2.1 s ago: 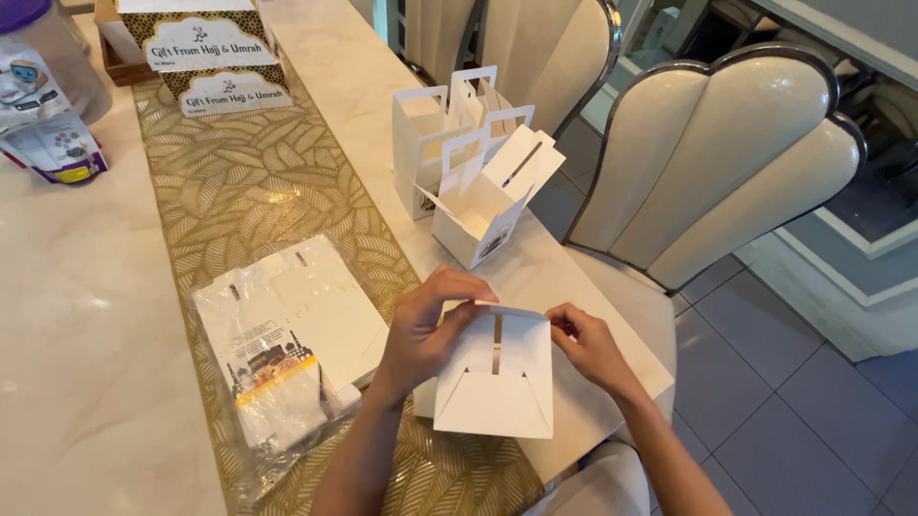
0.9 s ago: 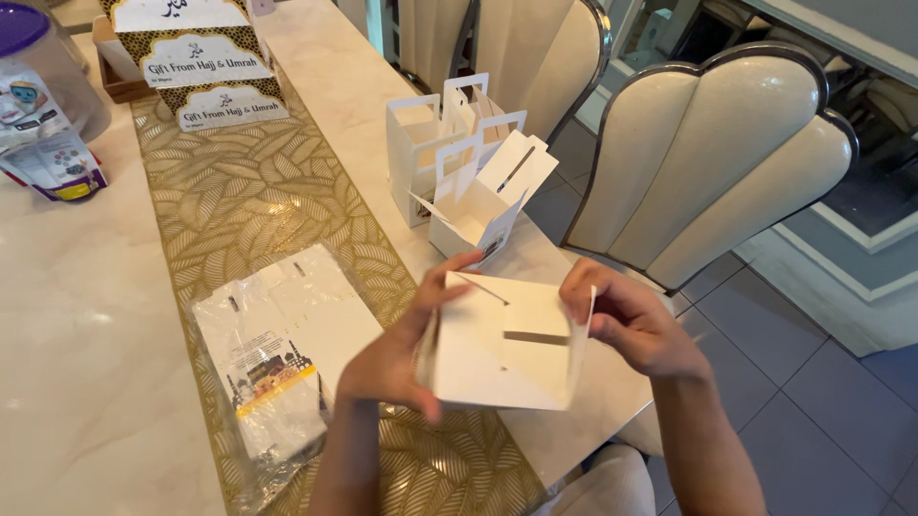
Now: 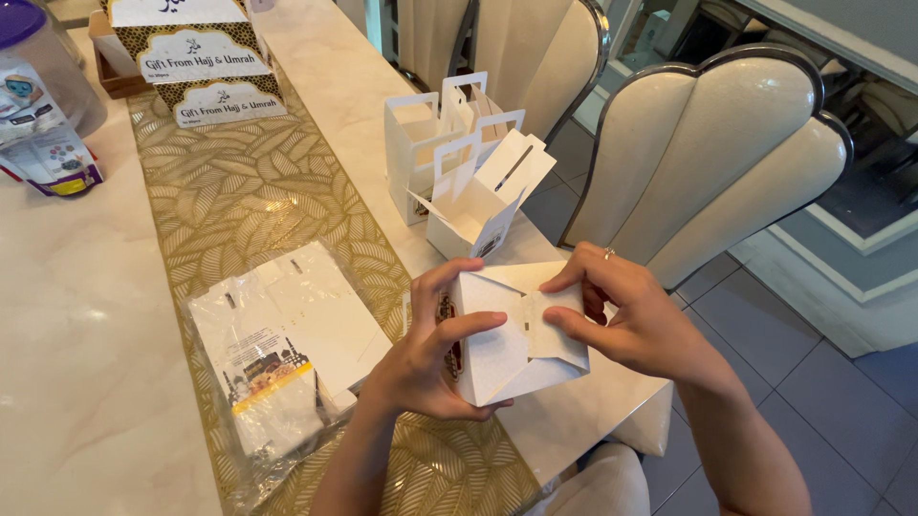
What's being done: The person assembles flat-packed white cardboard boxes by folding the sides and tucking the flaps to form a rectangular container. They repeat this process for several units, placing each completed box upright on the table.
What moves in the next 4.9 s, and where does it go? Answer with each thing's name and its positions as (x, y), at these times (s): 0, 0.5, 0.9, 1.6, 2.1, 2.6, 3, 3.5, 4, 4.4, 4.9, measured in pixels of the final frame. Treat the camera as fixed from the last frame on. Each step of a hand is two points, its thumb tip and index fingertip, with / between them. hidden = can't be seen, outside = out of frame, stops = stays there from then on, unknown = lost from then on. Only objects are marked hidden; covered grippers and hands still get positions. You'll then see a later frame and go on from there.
tall white gift box with yellow stripe: (514, 333) (515, 329) (516, 333) (519, 327) (517, 308) (466, 274) (544, 359) (584, 380) (588, 380) (596, 391) (534, 353)
left hand: (506, 410)/(500, 315) (513, 404)/(508, 324) (518, 403)/(515, 334) (528, 401)/(504, 321) (526, 380)/(488, 282) (446, 305)/(374, 252) (503, 404)/(490, 291) (542, 444)/(559, 355) (547, 448)/(565, 343) (558, 462)/(568, 357) (493, 410)/(507, 324)
right hand: (549, 318)/(549, 293) (541, 317)/(540, 293) (542, 320)/(551, 300) (554, 304)/(555, 289) (608, 302)/(612, 291) (585, 351)/(573, 352) (588, 379)/(578, 347) (612, 366)/(597, 339) (617, 366)/(602, 347) (608, 375)/(592, 363) (615, 389)/(604, 391)

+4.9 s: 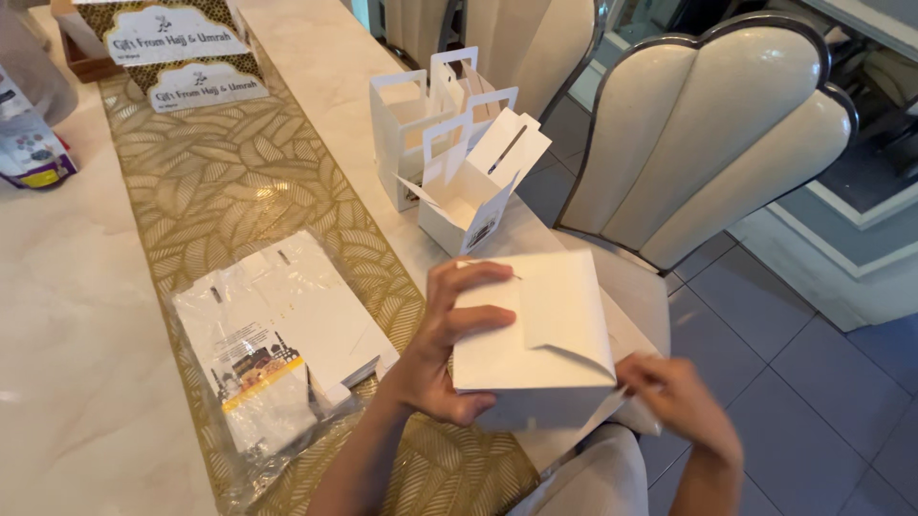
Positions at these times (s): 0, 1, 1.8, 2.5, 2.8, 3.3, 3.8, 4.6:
tall white gift box with yellow stripe: (534, 341) (551, 410) (536, 398) (529, 406) (531, 385) (509, 248) (510, 236) (515, 278)
left hand: (491, 403)/(504, 315) (487, 439)/(537, 371) (465, 412)/(526, 358) (465, 410)/(530, 345) (473, 395)/(517, 317) (507, 284)/(460, 205) (514, 283)/(457, 203) (494, 307)/(486, 216)
right hand: (617, 374)/(606, 377) (632, 393)/(632, 398) (640, 367)/(622, 350) (610, 439)/(604, 425) (601, 393)/(603, 395) (535, 261)/(541, 259) (510, 276)/(509, 257) (602, 268)/(549, 220)

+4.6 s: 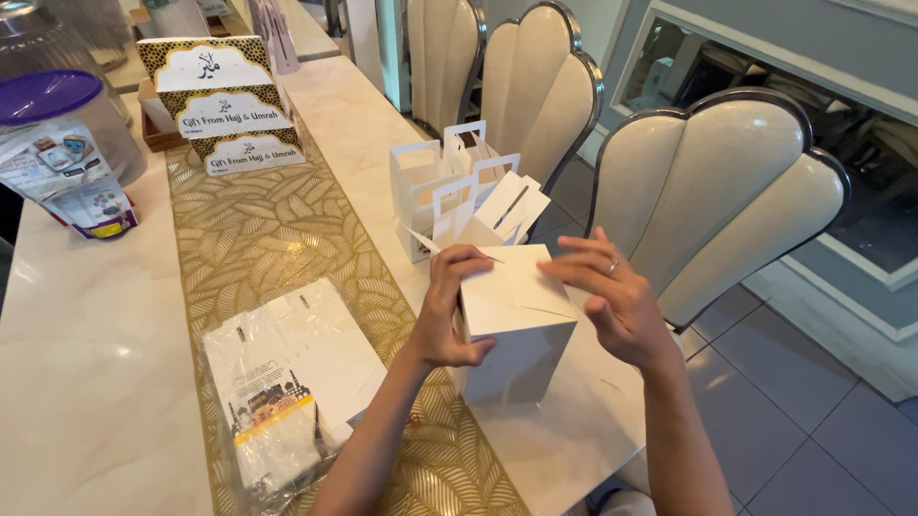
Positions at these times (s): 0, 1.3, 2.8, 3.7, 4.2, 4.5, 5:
tall white gift box with yellow stripe: (514, 318) (452, 352) (453, 301) (315, 183) (341, 159) stops
small white gift box with open slotted flap: (470, 222) (470, 222) (470, 222) (470, 222) (470, 222) (458, 221) (356, 222)
left hand: (495, 346)/(487, 263) (425, 336)/(471, 292) (427, 379)/(392, 315) (400, 236)/(311, 240) (410, 265)/(360, 251) (468, 277)/(442, 238) (379, 292)/(311, 229)
right hand: (585, 306)/(542, 266) (523, 287)/(521, 290) (472, 283)/(451, 274) (524, 248)/(545, 232) (494, 279)/(509, 233) (488, 277)/(495, 229) (425, 268)/(424, 229)

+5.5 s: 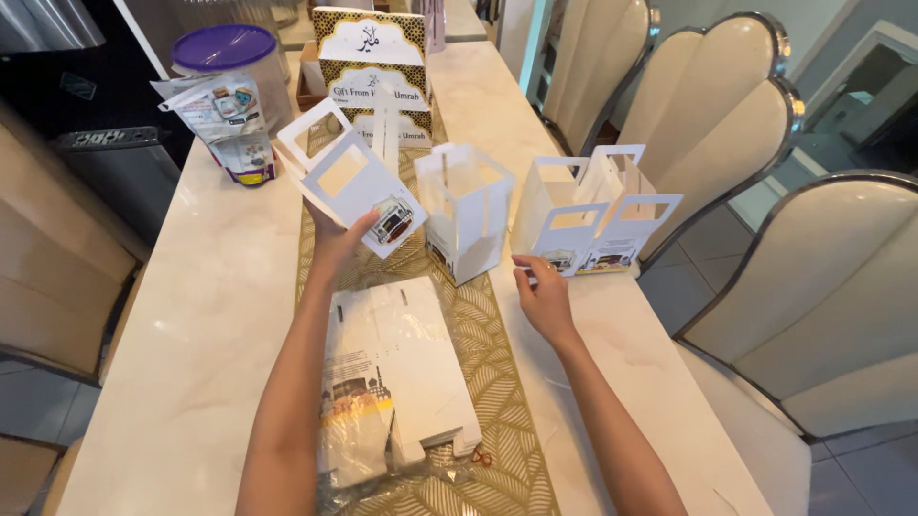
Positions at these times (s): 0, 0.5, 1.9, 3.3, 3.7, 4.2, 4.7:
tall white gift box with yellow stripe: (465, 215) (473, 216) (499, 220) stops
small white gift box with open slotted flap: (359, 191) (380, 205) (432, 223) stops
tall white gift box with yellow stripe: (620, 212) (620, 212) (631, 214) (631, 192) (631, 192) (624, 209) (623, 206)
left hand: (374, 217)/(316, 181) (392, 228)/(340, 188) (436, 267)/(416, 230) (503, 287)/(515, 252) (456, 287)/(447, 269) (432, 277)/(404, 243) (436, 272)/(414, 245)
right hand: (516, 271)/(514, 256) (457, 279)/(455, 245) (613, 259)/(669, 251) (570, 202)/(578, 193) (614, 207)/(633, 187) (601, 258)/(653, 234) (576, 259)/(653, 228)

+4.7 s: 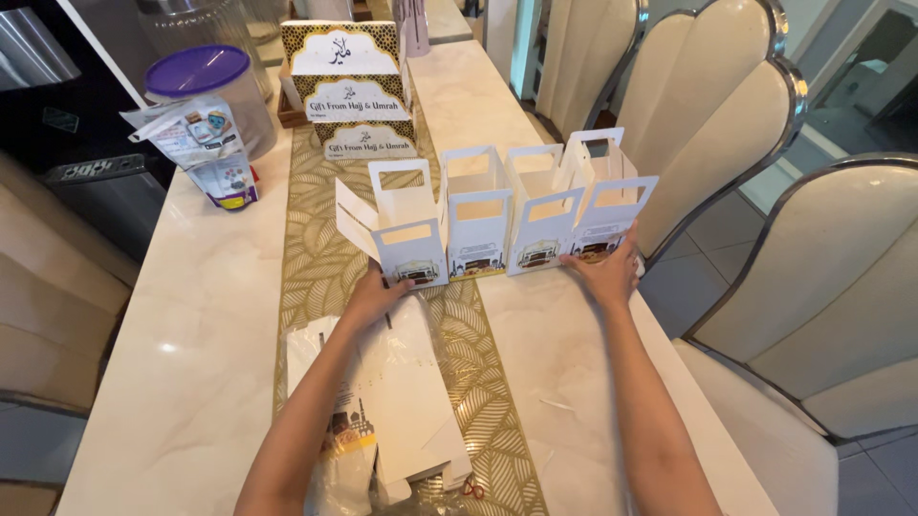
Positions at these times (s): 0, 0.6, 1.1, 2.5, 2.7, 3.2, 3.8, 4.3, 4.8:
flat-packed white cardboard box: (390, 394) (390, 394) (390, 394) (390, 394) (390, 394) (394, 396) (411, 413) (454, 392) (614, 373)
left hand: (411, 283)/(387, 255) (408, 286)/(387, 262) (405, 287)/(387, 266) (353, 476)/(343, 484) (344, 488)/(321, 479) (393, 408)/(402, 382) (425, 318)/(435, 307) (467, 319)/(468, 296) (545, 445)/(563, 396)
right hand: (559, 259)/(640, 221) (534, 282)/(539, 275) (524, 287)/(523, 264) (439, 440)/(436, 432) (432, 446)/(433, 433) (422, 392)/(425, 394) (467, 462)/(472, 463) (483, 443)/(476, 433) (686, 433)/(737, 397)

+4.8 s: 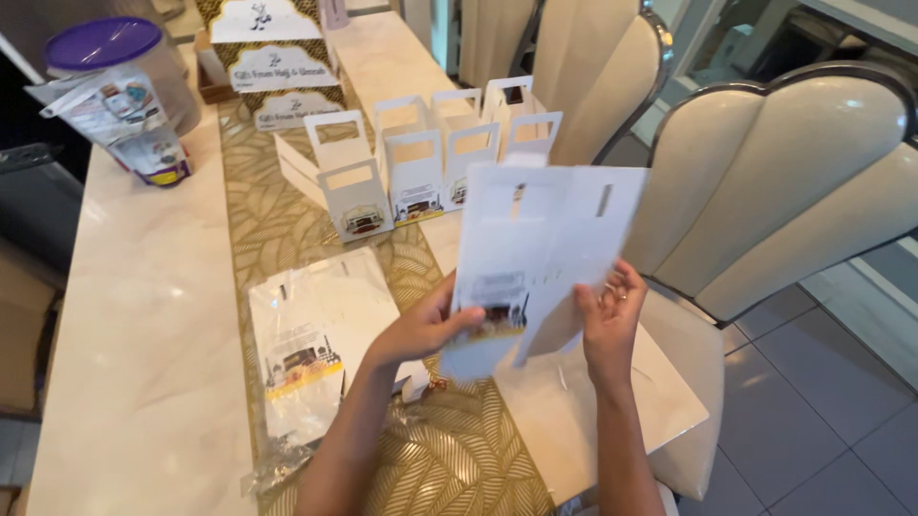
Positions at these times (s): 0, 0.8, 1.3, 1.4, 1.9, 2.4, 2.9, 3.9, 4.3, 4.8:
flat-packed white cardboard box: (534, 265) (553, 329) (553, 341) (556, 339) (556, 296) (537, 253) (555, 289) (525, 295) (534, 318) (573, 289)
left hand: (479, 310)/(490, 276) (499, 299)/(528, 303) (484, 283)/(530, 277) (485, 286)/(528, 276) (494, 291)/(507, 267) (548, 337)/(567, 320) (464, 280)/(447, 228) (467, 272)/(438, 242) (478, 278)/(458, 243) (473, 270)/(468, 298)
right hand: (581, 285)/(616, 256) (582, 277)/(595, 258) (583, 277)/(593, 280) (584, 283)/(599, 283) (574, 348)/(562, 311) (621, 293)/(596, 269) (566, 349)/(550, 314) (585, 373)/(582, 351) (642, 311)/(614, 306) (661, 296)/(653, 335)

